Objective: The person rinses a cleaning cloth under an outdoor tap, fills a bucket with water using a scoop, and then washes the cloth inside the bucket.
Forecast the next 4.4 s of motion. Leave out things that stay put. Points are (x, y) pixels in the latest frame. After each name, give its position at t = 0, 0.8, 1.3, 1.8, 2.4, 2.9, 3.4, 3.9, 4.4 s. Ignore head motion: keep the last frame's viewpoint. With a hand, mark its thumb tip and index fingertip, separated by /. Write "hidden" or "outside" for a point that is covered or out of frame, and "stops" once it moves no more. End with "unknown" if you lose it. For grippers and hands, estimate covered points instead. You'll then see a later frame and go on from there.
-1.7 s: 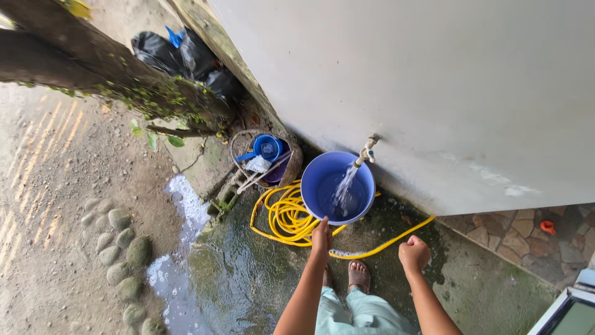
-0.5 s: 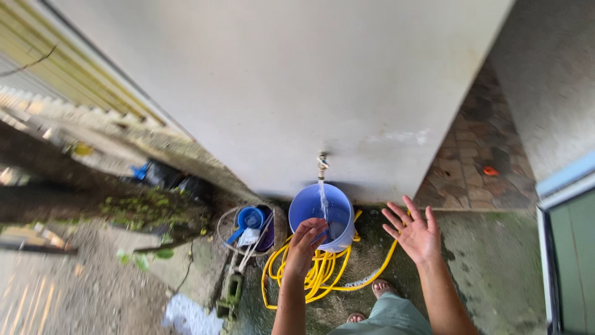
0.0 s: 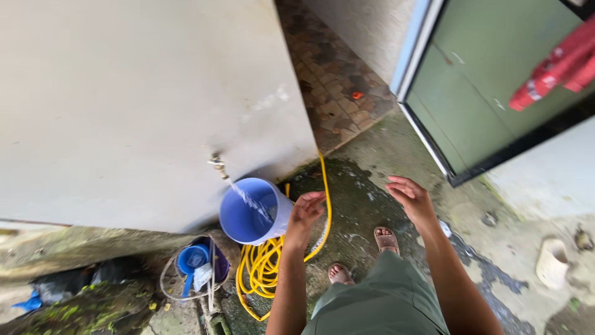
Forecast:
left hand: (321, 211)/(319, 195) (403, 271)/(397, 261) (419, 317)/(408, 314) outside outside (471, 334)/(469, 331) outside outside outside/(397, 327)
right hand: (391, 191)/(390, 178) (445, 224)/(439, 219) (417, 270)/(408, 267) (460, 287)/(453, 283) (468, 292)/(457, 289) (462, 293)/(454, 291) (446, 273)/(442, 273) (430, 239)/(424, 238) (402, 274)/(398, 271)

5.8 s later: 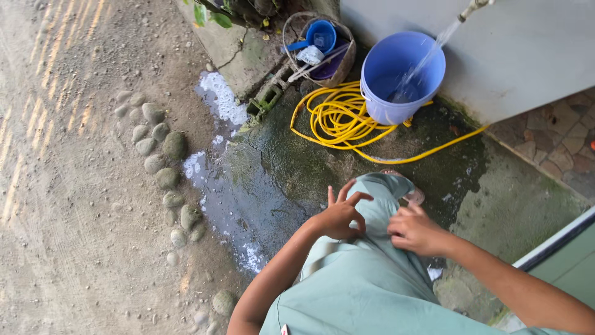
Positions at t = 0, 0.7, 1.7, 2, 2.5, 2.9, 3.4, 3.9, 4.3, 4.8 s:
left hand: (355, 237)/(359, 235) (355, 265)/(356, 250) (361, 267)/(364, 266) (342, 236)/(345, 232) (361, 197)/(360, 181) (387, 165)/(384, 164) (386, 155)/(385, 154) (366, 144)/(365, 143) (365, 122)/(365, 124) (394, 122)/(394, 122)
right hand: (396, 241)/(396, 234) (395, 269)/(388, 251) (396, 273)/(392, 265) (400, 241)/(398, 236) (398, 187)/(394, 182) (465, 158)/(463, 153) (483, 133)/(481, 129) (440, 104)/(435, 103) (420, 72)/(417, 76) (428, 57)/(414, 60)

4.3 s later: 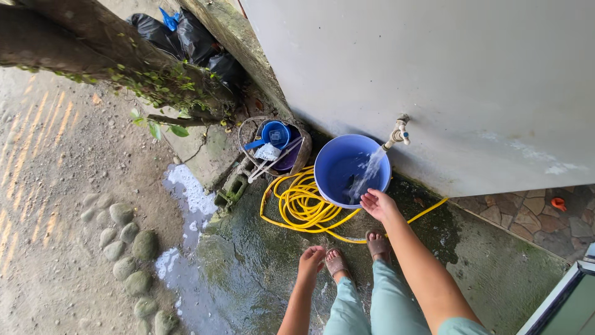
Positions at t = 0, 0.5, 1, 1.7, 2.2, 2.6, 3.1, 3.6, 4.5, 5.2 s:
left hand: (322, 247)/(322, 247) (354, 233)/(354, 232) (359, 227)/(359, 226) (375, 170)/(371, 171) (372, 159)/(366, 154) (375, 163)/(372, 158) (372, 146)/(376, 161) (372, 164)/(370, 162) (366, 178)/(369, 177) (387, 174)/(384, 173)
right hand: (368, 187)/(366, 189) (376, 158)/(365, 160) (363, 158)/(362, 158) (361, 161)/(358, 163) (374, 155)/(367, 156) (369, 158)/(358, 168) (373, 158)/(363, 163) (377, 159)/(366, 163) (363, 172)/(358, 172) (364, 163)/(356, 168)

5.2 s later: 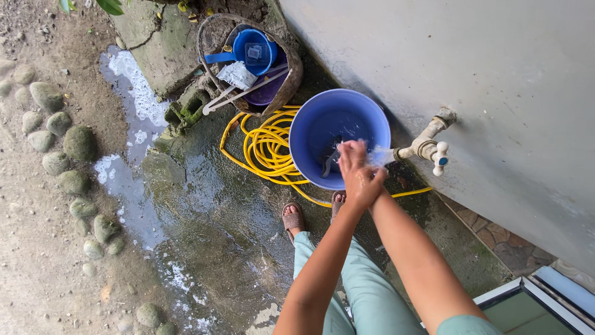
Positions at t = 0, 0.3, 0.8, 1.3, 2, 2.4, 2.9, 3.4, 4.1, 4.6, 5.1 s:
left hand: (382, 175)/(378, 170) (385, 165)/(387, 159) (382, 165)/(375, 146) (376, 145)/(368, 152) (347, 138)/(365, 126) (359, 135)/(368, 136) (403, 121)/(392, 130) (379, 141)/(370, 138) (347, 143)/(354, 155) (371, 143)/(361, 138) (358, 142)/(356, 154)
right hand: (357, 145)/(345, 147) (350, 144)/(350, 142) (369, 141)/(354, 140) (378, 142)/(368, 139) (365, 156)/(365, 137) (383, 143)/(365, 141) (384, 161)/(357, 167) (380, 137)/(367, 139) (362, 150)/(360, 144) (376, 146)/(364, 134) (375, 148)/(369, 139)

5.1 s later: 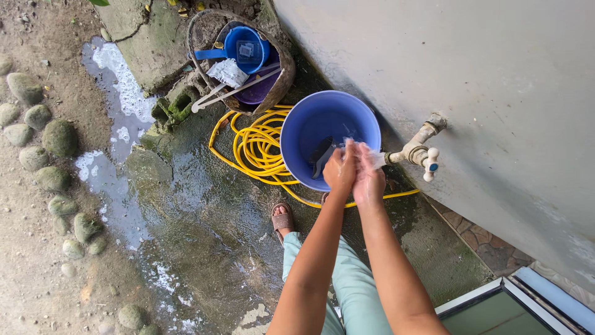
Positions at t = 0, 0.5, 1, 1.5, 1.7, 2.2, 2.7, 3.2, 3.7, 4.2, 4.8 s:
large blue plastic bucket: (330, 140) (330, 140) (330, 140) (330, 140) (330, 140) (330, 140) (328, 150) (327, 153) stops
left hand: (348, 145)/(346, 156) (307, 183)/(306, 178) (308, 190)/(307, 185) (319, 208)/(318, 189) (317, 213)/(321, 192) (322, 222)/(322, 196) (321, 218)/(314, 189) (320, 207)/(296, 178) (319, 213)/(298, 183) stops
right hand: (366, 152)/(360, 143) (376, 172)/(375, 171) (447, 166)/(437, 162) (412, 167)/(427, 150) (416, 167)/(424, 150) (423, 168)/(408, 174) (419, 168)/(432, 153) (338, 195)/(336, 192) (328, 169)/(320, 166) (340, 163)/(325, 163) (339, 160)/(323, 157)

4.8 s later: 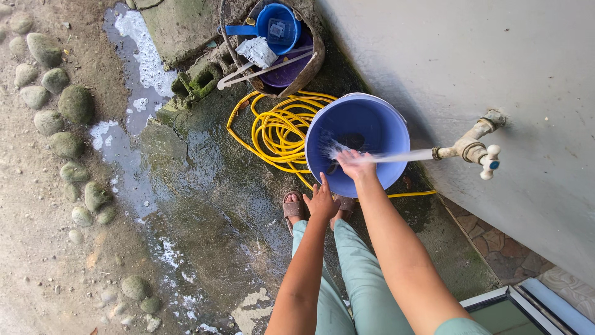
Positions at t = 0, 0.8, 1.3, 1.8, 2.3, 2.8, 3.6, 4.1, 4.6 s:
large blue plastic bucket: (358, 145) (358, 145) (358, 144) (355, 144) (348, 146) (357, 144) (359, 138) (345, 136) (341, 155)
left hand: (339, 202)/(320, 172) (340, 202)/(320, 172) (340, 201)/(321, 172) (331, 200)/(329, 184) (328, 204)/(321, 190) (333, 203)/(328, 184) (332, 194)/(328, 180) (304, 185)/(304, 177) (306, 182)/(307, 179)
right hand: (366, 152)/(348, 147) (338, 174)/(340, 158) (347, 180)/(351, 167) (364, 189)/(384, 181) (368, 197)/(380, 184) (439, 179)/(442, 169) (358, 180)/(354, 182) (323, 177)/(316, 174) (324, 192)/(317, 191)

